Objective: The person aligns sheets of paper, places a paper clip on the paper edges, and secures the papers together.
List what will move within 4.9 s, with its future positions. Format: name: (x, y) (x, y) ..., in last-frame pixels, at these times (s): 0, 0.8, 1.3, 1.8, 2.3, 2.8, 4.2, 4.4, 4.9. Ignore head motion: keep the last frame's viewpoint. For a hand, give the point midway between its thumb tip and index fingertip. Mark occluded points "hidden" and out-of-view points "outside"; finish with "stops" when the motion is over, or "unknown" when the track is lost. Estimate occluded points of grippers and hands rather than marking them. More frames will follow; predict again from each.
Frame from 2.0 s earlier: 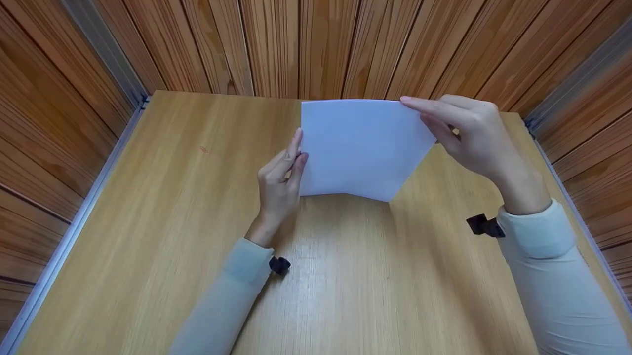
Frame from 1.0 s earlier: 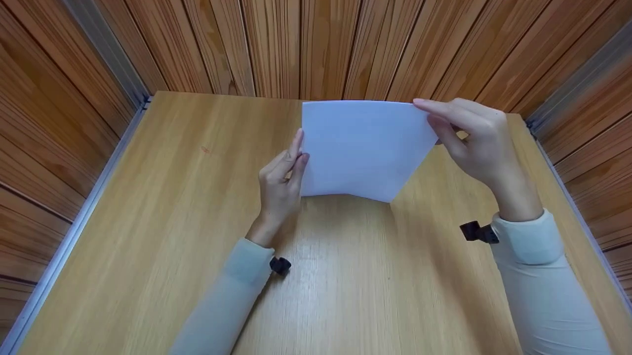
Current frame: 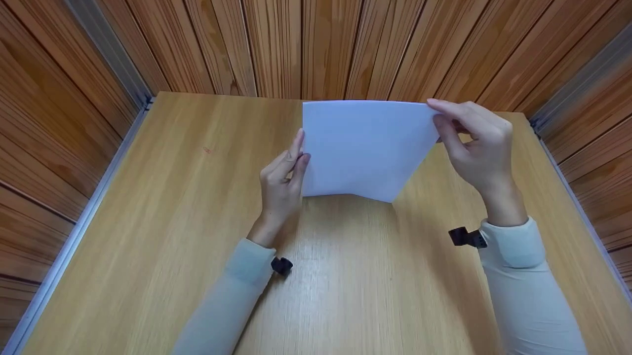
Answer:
right hand: (439, 112) (444, 115) (447, 117) (450, 119) (452, 118) (454, 121) (450, 132) (450, 133) (442, 136)

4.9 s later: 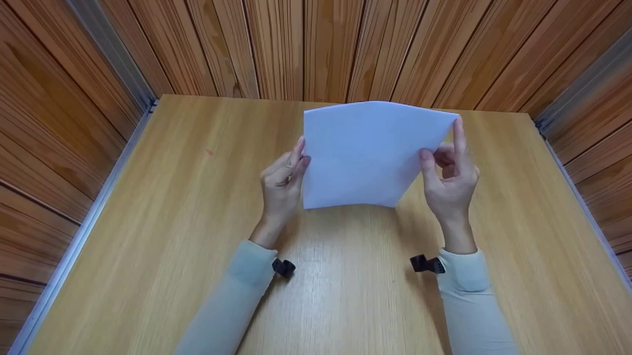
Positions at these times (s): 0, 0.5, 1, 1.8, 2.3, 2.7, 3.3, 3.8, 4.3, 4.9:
right hand: (445, 137) (444, 138) (439, 146) (434, 152) (434, 155) (432, 158) (431, 159) (429, 159) (426, 159) (423, 159)

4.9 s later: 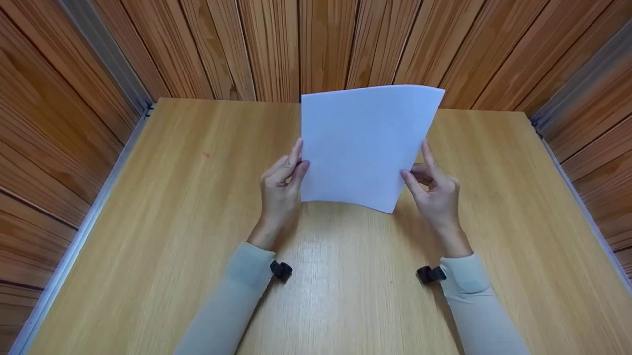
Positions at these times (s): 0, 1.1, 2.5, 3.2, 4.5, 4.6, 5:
stack of white paper sheets: (361, 146) (359, 150) (357, 164) (357, 167) (355, 165) (355, 163) (357, 169)

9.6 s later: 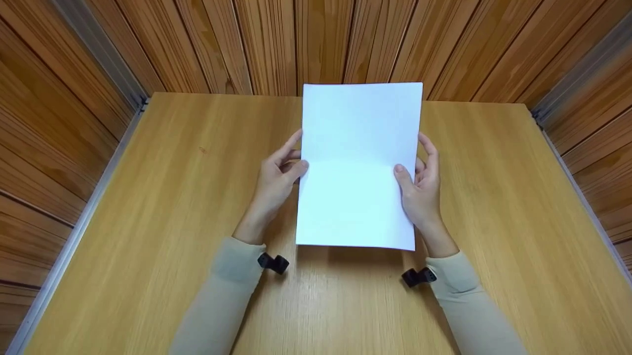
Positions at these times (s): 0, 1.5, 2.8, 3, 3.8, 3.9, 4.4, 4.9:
left hand: (308, 147) (306, 146) (249, 127) (239, 127) (207, 140) (206, 142) (206, 147) (206, 148)

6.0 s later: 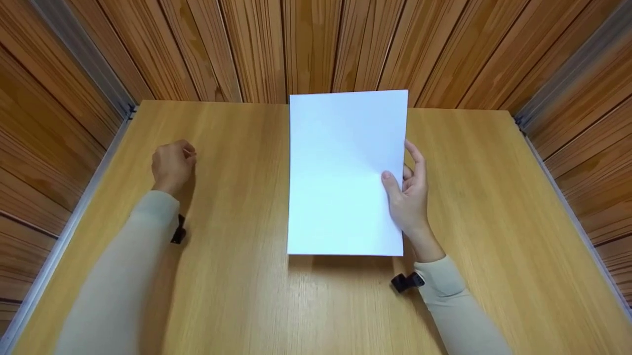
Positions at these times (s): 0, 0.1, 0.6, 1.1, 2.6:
small red paper clip: (195, 156) (195, 156) (196, 154) (198, 150) (248, 105)
left hand: (198, 155) (198, 155) (201, 152) (201, 149) (252, 109)

